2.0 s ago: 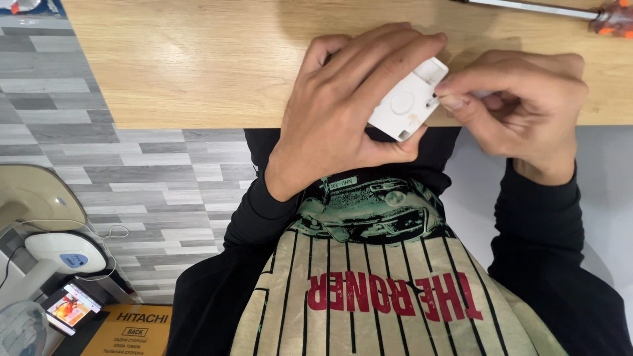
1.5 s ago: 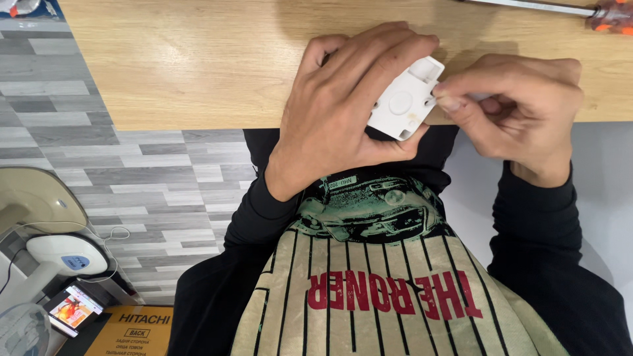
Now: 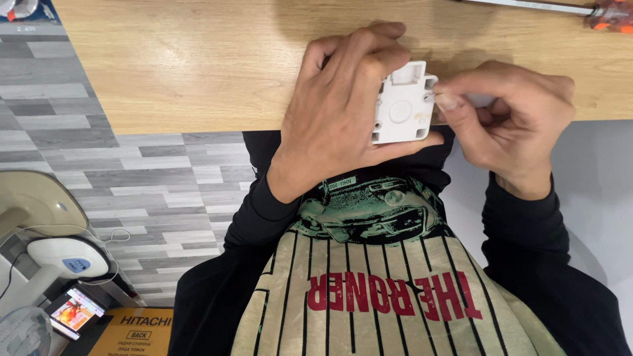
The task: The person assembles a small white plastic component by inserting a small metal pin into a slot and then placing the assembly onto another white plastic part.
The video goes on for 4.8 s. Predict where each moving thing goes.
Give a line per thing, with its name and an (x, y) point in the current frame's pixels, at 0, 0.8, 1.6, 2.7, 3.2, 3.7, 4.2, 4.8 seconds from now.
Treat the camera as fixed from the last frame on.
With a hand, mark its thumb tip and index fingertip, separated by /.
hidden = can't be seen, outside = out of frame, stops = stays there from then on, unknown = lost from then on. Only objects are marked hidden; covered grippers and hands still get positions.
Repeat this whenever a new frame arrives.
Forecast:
small translucent glue bottle with thin nozzle: (479, 100) (482, 99) (487, 98) (487, 99) (491, 95) (486, 95) (477, 102) (482, 99)
right hand: (440, 91)/(445, 85) (442, 89)/(448, 82) (450, 88)/(457, 80) (450, 90)/(455, 82) (456, 79)/(461, 78) (449, 81)/(458, 79) (437, 91)/(444, 85) (443, 88)/(449, 82)

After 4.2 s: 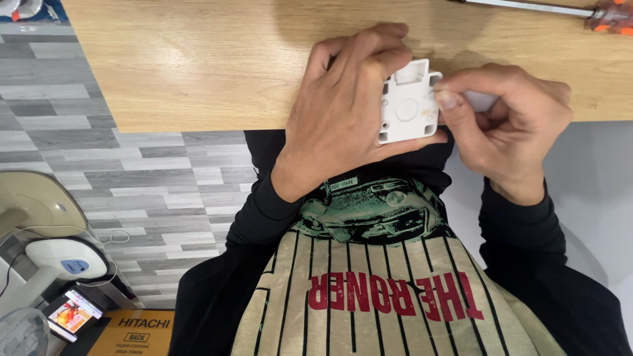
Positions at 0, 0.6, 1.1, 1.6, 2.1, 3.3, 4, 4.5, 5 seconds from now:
white plastic socket housing: (409, 103) (410, 103) (410, 103) (410, 103) (411, 103) (403, 111) (401, 115) stops
small translucent glue bottle with thin nozzle: (479, 101) (483, 98) (479, 104) (482, 100) (486, 97) (489, 63) hidden hidden hidden
left hand: (446, 136)/(397, 57) (449, 141)/(399, 55) (445, 140)/(398, 57) (446, 140)/(394, 59) (447, 142)/(394, 60) (441, 156)/(420, 50) (441, 153)/(410, 56) (440, 150)/(411, 59) (442, 147)/(413, 56)
right hand: (439, 90)/(446, 84) (445, 88)/(451, 82) (441, 92)/(447, 85) (444, 91)/(452, 82) (449, 86)/(456, 80) (417, 79)/(415, 87) (403, 78)/(404, 80) (405, 81)/(405, 86) (405, 82)/(407, 87)

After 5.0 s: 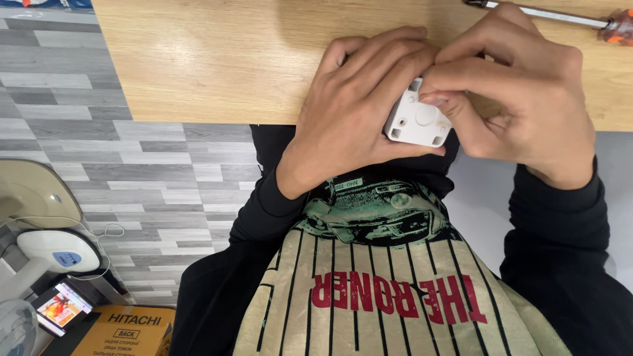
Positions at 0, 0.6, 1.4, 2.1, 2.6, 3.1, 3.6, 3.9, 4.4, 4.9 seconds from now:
white plastic socket housing: (419, 116) (417, 115) (419, 115) (418, 115) (417, 116) (418, 106) (418, 101) stops
left hand: (459, 148)/(435, 57) (458, 146)/(433, 57) (459, 147)/(432, 55) (459, 145)/(433, 57) (459, 143)/(433, 58) (463, 140)/(435, 61) (461, 119)/(426, 60) stops
right hand: (425, 82)/(425, 88) (424, 81)/(425, 80) (421, 83)/(423, 83) (425, 78)/(425, 86) (423, 77)/(423, 84) (428, 108)/(428, 105) (426, 109)/(421, 112) stops

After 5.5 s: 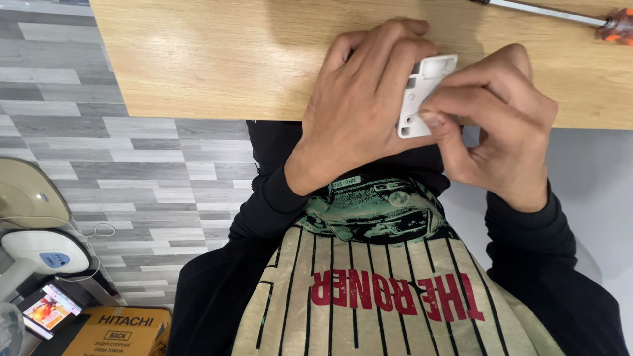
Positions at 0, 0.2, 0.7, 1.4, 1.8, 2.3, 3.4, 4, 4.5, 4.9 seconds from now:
white plastic socket housing: (421, 95) (431, 88) (434, 84) (432, 82) (431, 83) (433, 83) (437, 76) (442, 76) stops
small translucent glue bottle with thin nozzle: (471, 133) (475, 135) (478, 127) (471, 127) (472, 128) (472, 128) (477, 129) (484, 120) (480, 125) (481, 119)
left hand: (464, 114)/(427, 56) (467, 110)/(423, 54) (470, 105)/(417, 47) (459, 89)/(415, 46) (460, 94)/(412, 47) (464, 93)/(416, 46) (467, 116)/(411, 42) (471, 114)/(407, 47) (470, 112)/(404, 46) (468, 107)/(403, 47)
right hand: (430, 100)/(426, 108) (434, 104)/(429, 112) (444, 104)/(443, 101) (438, 102)/(438, 103) (437, 101)/(438, 103) (438, 102)/(439, 102) (444, 103)/(446, 101) (457, 97)/(456, 95) (452, 109)/(451, 99) (455, 100)/(455, 95)

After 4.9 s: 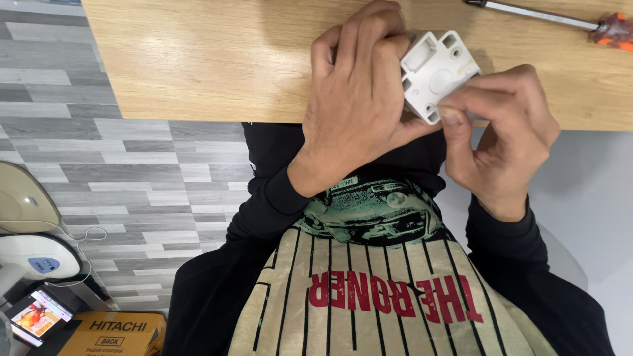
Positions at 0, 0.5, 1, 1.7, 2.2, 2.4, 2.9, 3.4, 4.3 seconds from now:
white plastic socket housing: (438, 75) (439, 75) (441, 74) (448, 71) (450, 64) (451, 58) (441, 32) (453, 195) (424, 115)
small translucent glue bottle with thin nozzle: (478, 121) (477, 118) (478, 117) (482, 119) (490, 112) (491, 107) (555, 78) outside outside
left hand: (465, 109)/(399, 49) (466, 104)/(402, 50) (471, 106)/(401, 52) (477, 111)/(404, 51) (480, 95)/(403, 52) (480, 108)/(402, 47) (456, 68)/(400, 22) (469, 217)/(438, 205) (412, 165)/(393, 75)
right hand: (451, 102)/(451, 97) (453, 101)/(452, 98) (452, 100)/(452, 99) (457, 99)/(458, 99) (464, 90)/(467, 91) (463, 86)/(466, 88) (542, 64)/(526, 55) outside outside

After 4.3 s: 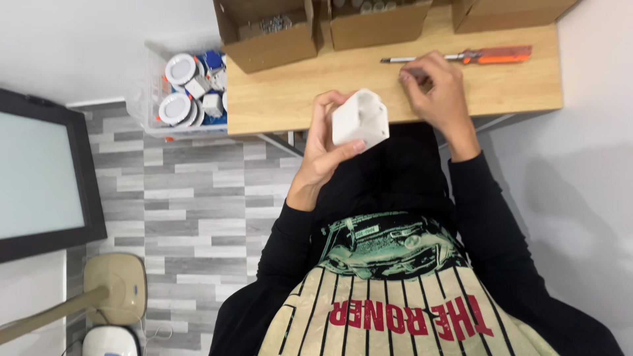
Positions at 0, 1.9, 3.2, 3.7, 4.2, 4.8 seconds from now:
small translucent glue bottle with thin nozzle: (420, 78) hidden (412, 102) (410, 116) (408, 126) (414, 106)
white socket with blue cap: (212, 103) (212, 103) (212, 103) (218, 110) (219, 116) (177, 113)
left hand: (362, 147)/(341, 104) outside (197, 93)/(197, 92) (228, 108)/(213, 107) (226, 119)/(207, 109) (171, 120)/(150, 94)
right hand: (404, 74)/(402, 73) (406, 89)/(399, 84) (405, 102)/(406, 94) (401, 112)/(404, 106) (398, 120)/(400, 113) (403, 104)/(405, 95)

